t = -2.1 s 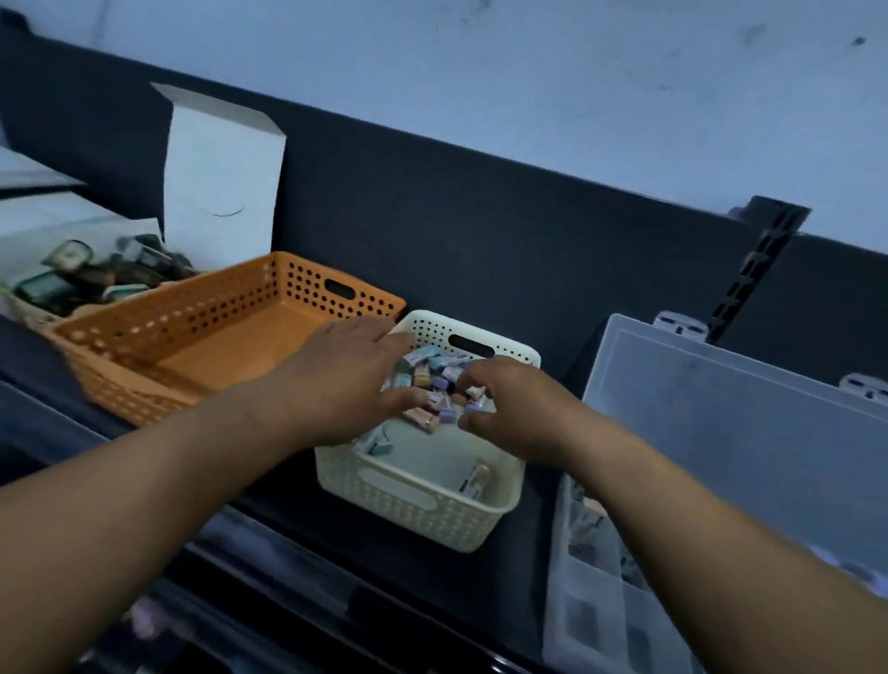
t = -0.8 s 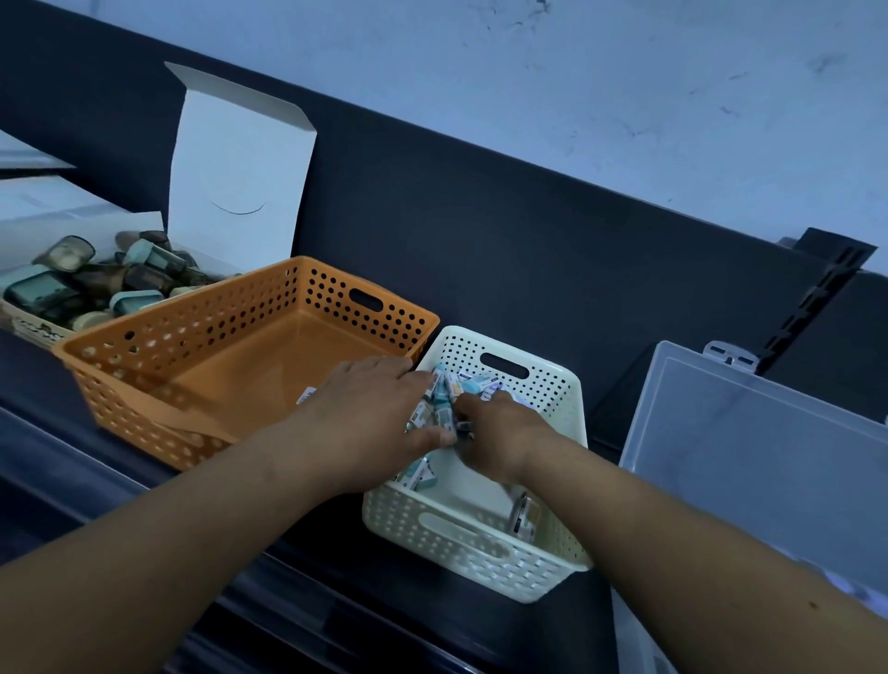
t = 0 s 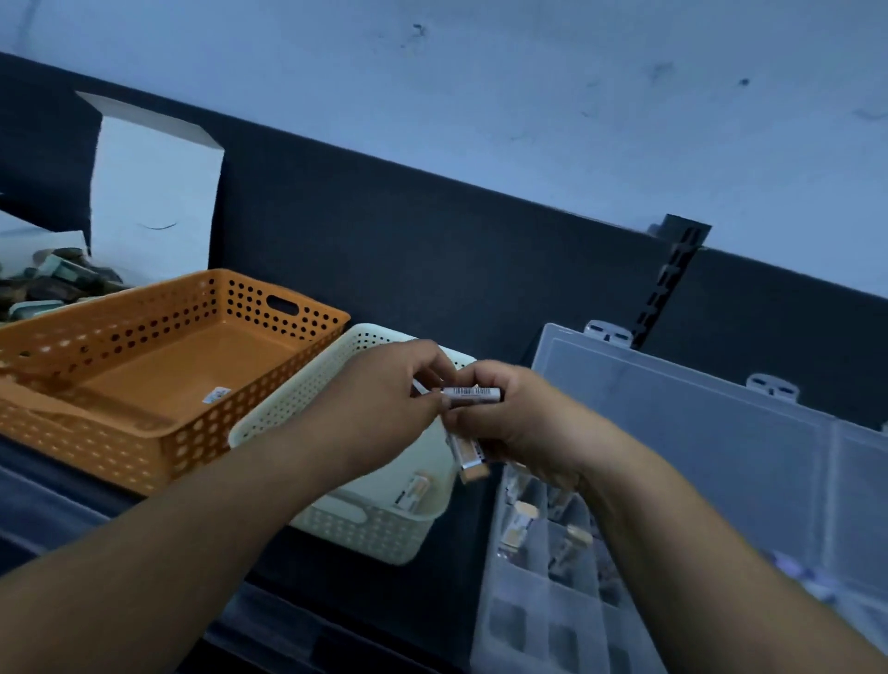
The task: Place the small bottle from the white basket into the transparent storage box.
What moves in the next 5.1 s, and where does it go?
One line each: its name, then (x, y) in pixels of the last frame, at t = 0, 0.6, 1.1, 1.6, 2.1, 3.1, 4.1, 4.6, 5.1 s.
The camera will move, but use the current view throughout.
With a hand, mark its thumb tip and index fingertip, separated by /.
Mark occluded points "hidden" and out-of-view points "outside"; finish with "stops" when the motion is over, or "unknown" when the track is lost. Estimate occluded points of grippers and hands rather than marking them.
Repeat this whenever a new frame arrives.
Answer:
small orange-capped bottle: hidden (789, 500) outside outside outside outside outside stops
small purple-capped bottle: (472, 395) (847, 529) outside outside outside outside stops
small orange-capped bottle: (468, 456) (874, 561) outside outside outside outside outside outside outside
left hand: (452, 389)/(465, 383) (706, 461)/(725, 466) (827, 564)/(869, 580) (862, 594)/(884, 614) (836, 614)/(838, 622) (824, 629)/(836, 626) outside outside outside/(868, 584)
right hand: (444, 425)/(438, 405) (853, 509)/(814, 491) outside outside outside outside outside outside outside

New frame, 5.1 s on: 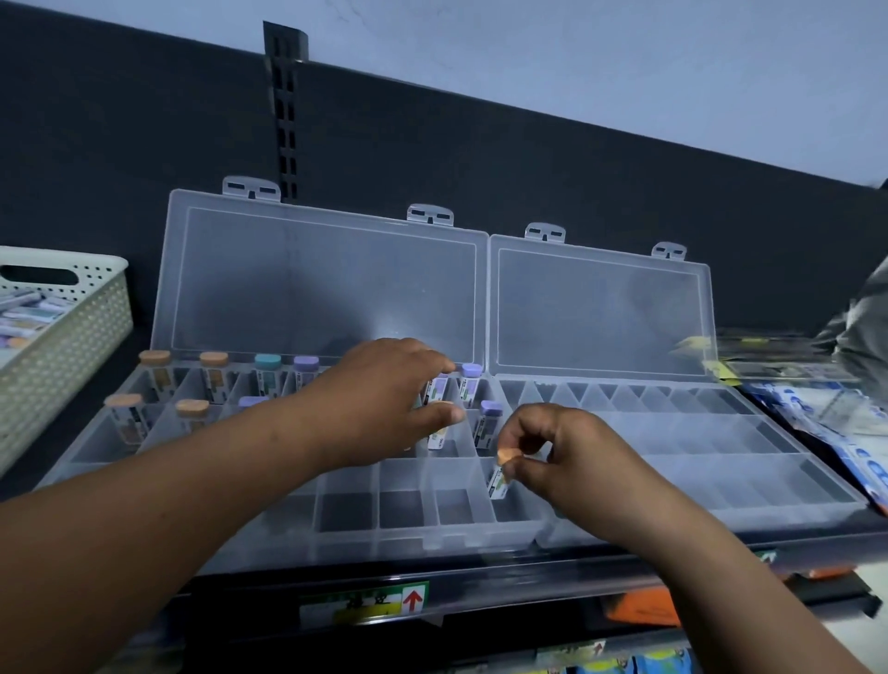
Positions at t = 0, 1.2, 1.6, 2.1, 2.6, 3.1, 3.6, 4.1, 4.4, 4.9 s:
small teal-capped bottle: hidden hidden hidden hidden hidden outside outside (145, 277) (262, 321) (390, 416)
small teal-capped bottle: hidden hidden hidden hidden hidden outside (44, 290) (274, 277) (359, 350) (461, 426)
small orange-capped bottle: hidden hidden hidden hidden hidden outside (80, 276) (318, 283) (421, 325) (503, 379)
left hand: (471, 402)/(468, 358) outside outside outside outside outside outside (173, 251)/(170, 263) (287, 296)/(289, 303) (404, 388)/(406, 393)
right hand: (504, 462)/(506, 461) outside outside outside outside outside (46, 309)/(13, 270) (271, 301)/(259, 287) (380, 346)/(363, 350) (467, 402)/(462, 402)

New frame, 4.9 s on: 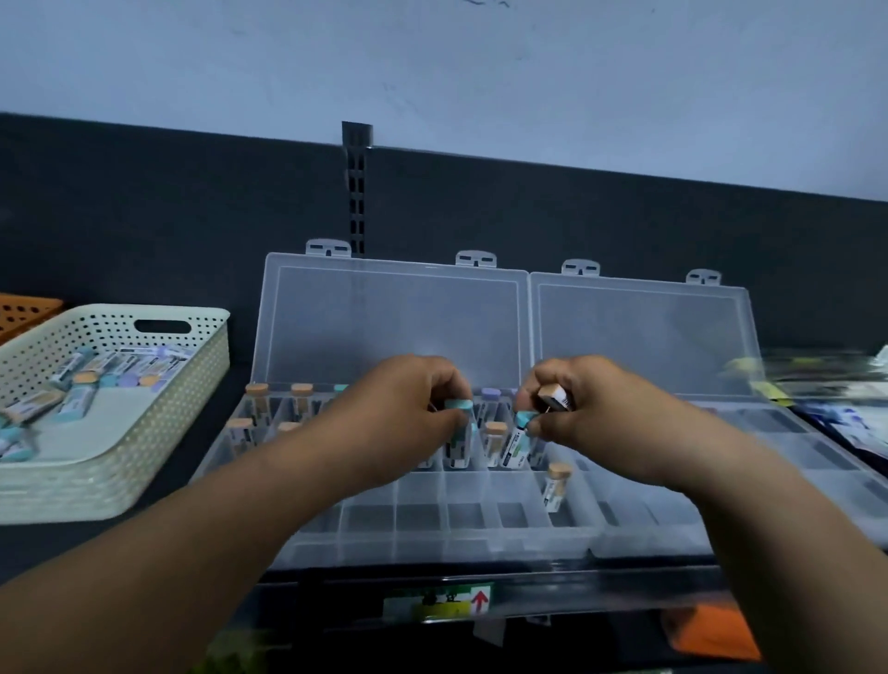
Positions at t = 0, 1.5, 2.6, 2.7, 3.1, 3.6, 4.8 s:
small teal-capped bottle: (458, 431) (461, 496) (461, 496) (461, 496) (461, 496) (461, 496) hidden
small teal-capped bottle: (518, 439) (506, 488) (506, 488) (506, 488) hidden hidden hidden
small orange-capped bottle: (552, 397) (509, 424) (422, 434) (421, 449) (412, 496) (411, 492) hidden
left hand: (467, 408)/(469, 412) (499, 428)/(510, 394) (409, 435)/(402, 381) (402, 441)/(395, 382) (375, 458)/(369, 386) (362, 454)/(359, 386) (4, 355)/(15, 302)
right hand: (521, 419)/(518, 418) (500, 452)/(466, 340) (422, 411)/(427, 417) (414, 426)/(419, 432) (405, 471)/(403, 473) (407, 478)/(404, 472) (31, 398)/(43, 333)

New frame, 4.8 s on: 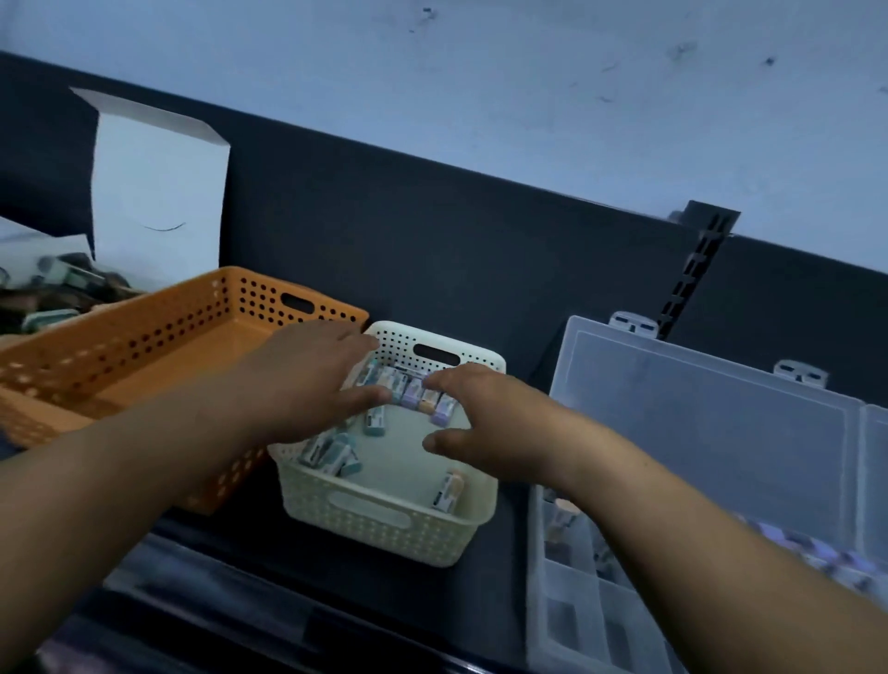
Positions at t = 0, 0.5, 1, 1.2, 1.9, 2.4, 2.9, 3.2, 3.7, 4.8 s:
small teal-capped bottle: hidden hidden (346, 449) (349, 441) (363, 422) (372, 400) (382, 371) (415, 357) (734, 495) outside
small orange-capped bottle: hidden hidden hidden hidden hidden hidden hidden hidden (629, 455) (801, 567)
small teal-capped bottle: hidden hidden hidden hidden hidden (334, 376) (341, 386) (342, 351) (608, 463) (807, 582)
left hand: (402, 387)/(393, 329) (354, 381)/(350, 358) (355, 379)/(355, 352) (355, 379)/(357, 348) (353, 377)/(354, 346) (346, 381)/(367, 341) (355, 383)/(356, 371) (372, 355)/(366, 352) (607, 430)/(602, 428) (766, 539)/(763, 548)
right hand: (418, 435)/(414, 366) (309, 464)/(325, 413) (334, 480)/(335, 412) (332, 478)/(336, 411) (367, 447)/(351, 418) (369, 430)/(354, 401) (368, 412)/(360, 372) (397, 402)/(390, 351) (652, 517)/(632, 446) (860, 641)/(873, 644)

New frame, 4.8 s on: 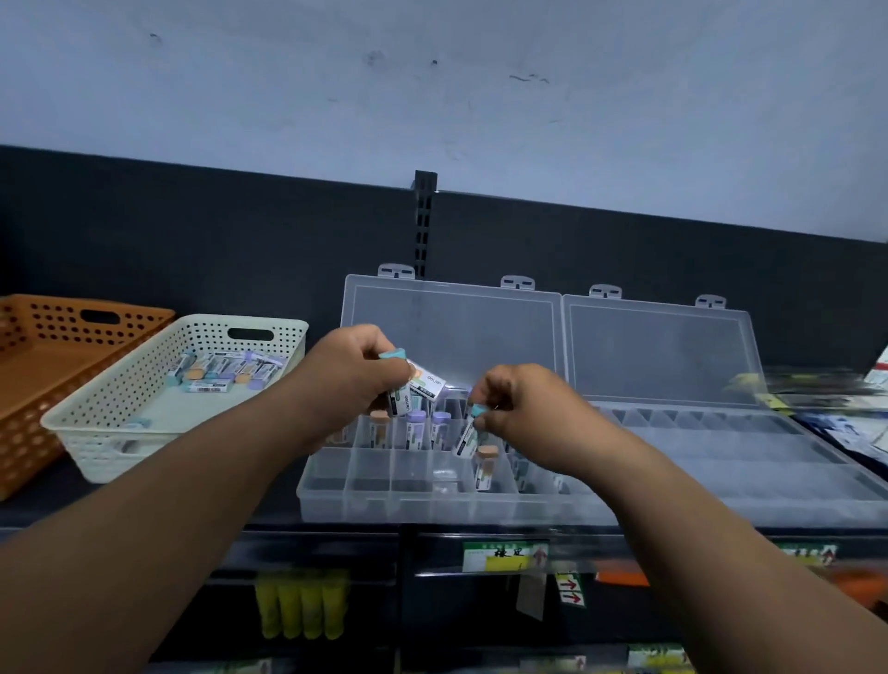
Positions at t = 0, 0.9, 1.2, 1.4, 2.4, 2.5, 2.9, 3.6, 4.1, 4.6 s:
small teal-capped bottle: (470, 431) (444, 468) stops
small orange-capped bottle: (423, 381) (400, 401) (406, 397) (418, 398) (407, 463) (407, 465) (406, 464) hidden hidden hidden
small teal-capped bottle: (398, 379) (370, 394) (378, 396) (377, 398) (370, 452) (370, 454) stops
left hand: (405, 372)/(396, 375) (387, 390)/(375, 391) (393, 393)/(383, 393) (392, 392)/(382, 392) (372, 435)/(375, 439) (375, 439)/(376, 440) (371, 447)/(386, 425) (208, 384)/(211, 346) (150, 379)/(149, 338) (145, 382)/(154, 335)
right hand: (476, 418)/(475, 414) (437, 404)/(431, 406) (400, 414)/(380, 371) (416, 413)/(390, 382) (410, 442)/(398, 441) (412, 443)/(400, 445) (406, 452)/(398, 443) (276, 396)/(273, 359) (188, 382)/(204, 351) (179, 400)/(187, 372)

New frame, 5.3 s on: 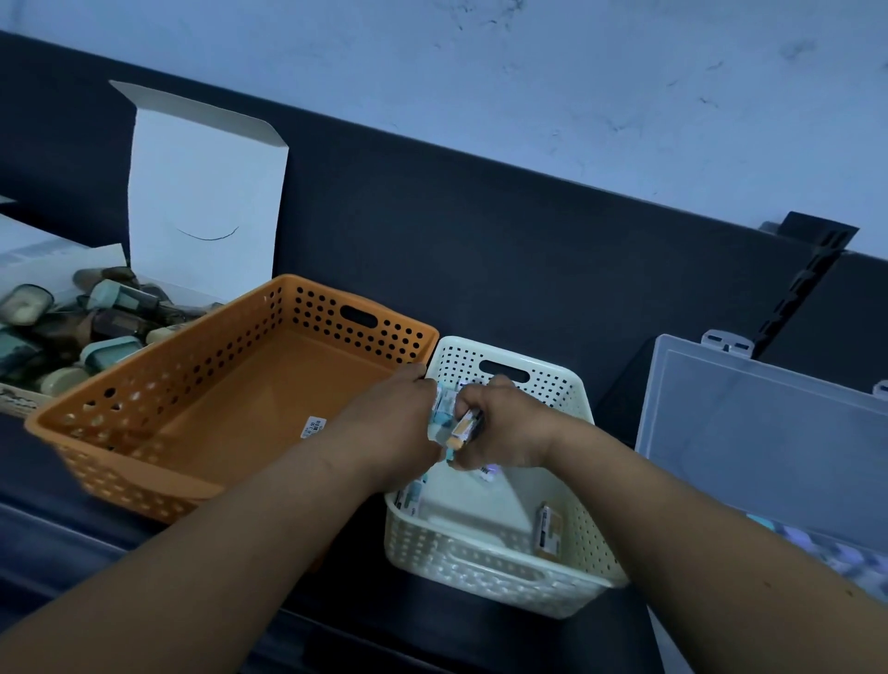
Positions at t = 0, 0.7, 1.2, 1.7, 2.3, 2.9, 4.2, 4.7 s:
small orange-capped bottle: (462, 431) (467, 475) (536, 432) (605, 441) (805, 610) (750, 651) (745, 666) (745, 666)
small teal-capped bottle: hidden hidden hidden (631, 487) (871, 570) outside (867, 560) (839, 536)
small teal-capped bottle: hidden hidden hidden (646, 451) outside outside outside outside
small purple-capped bottle: (490, 468) (507, 477) (522, 484) (526, 490) (526, 490) (526, 490) (526, 490) hidden
left hand: (453, 442)/(447, 380) (449, 444)/(439, 379) (534, 410)/(521, 422) (581, 424)/(590, 415) (784, 566)/(783, 542) (732, 610)/(740, 610) (879, 603)/(886, 583) (848, 535)/(854, 532)
right hand: (455, 466)/(457, 426) (481, 481)/(465, 466) (506, 458)/(521, 434) (633, 473)/(607, 444) (869, 557)/(878, 526) (887, 574)/outside outside (885, 548)/outside

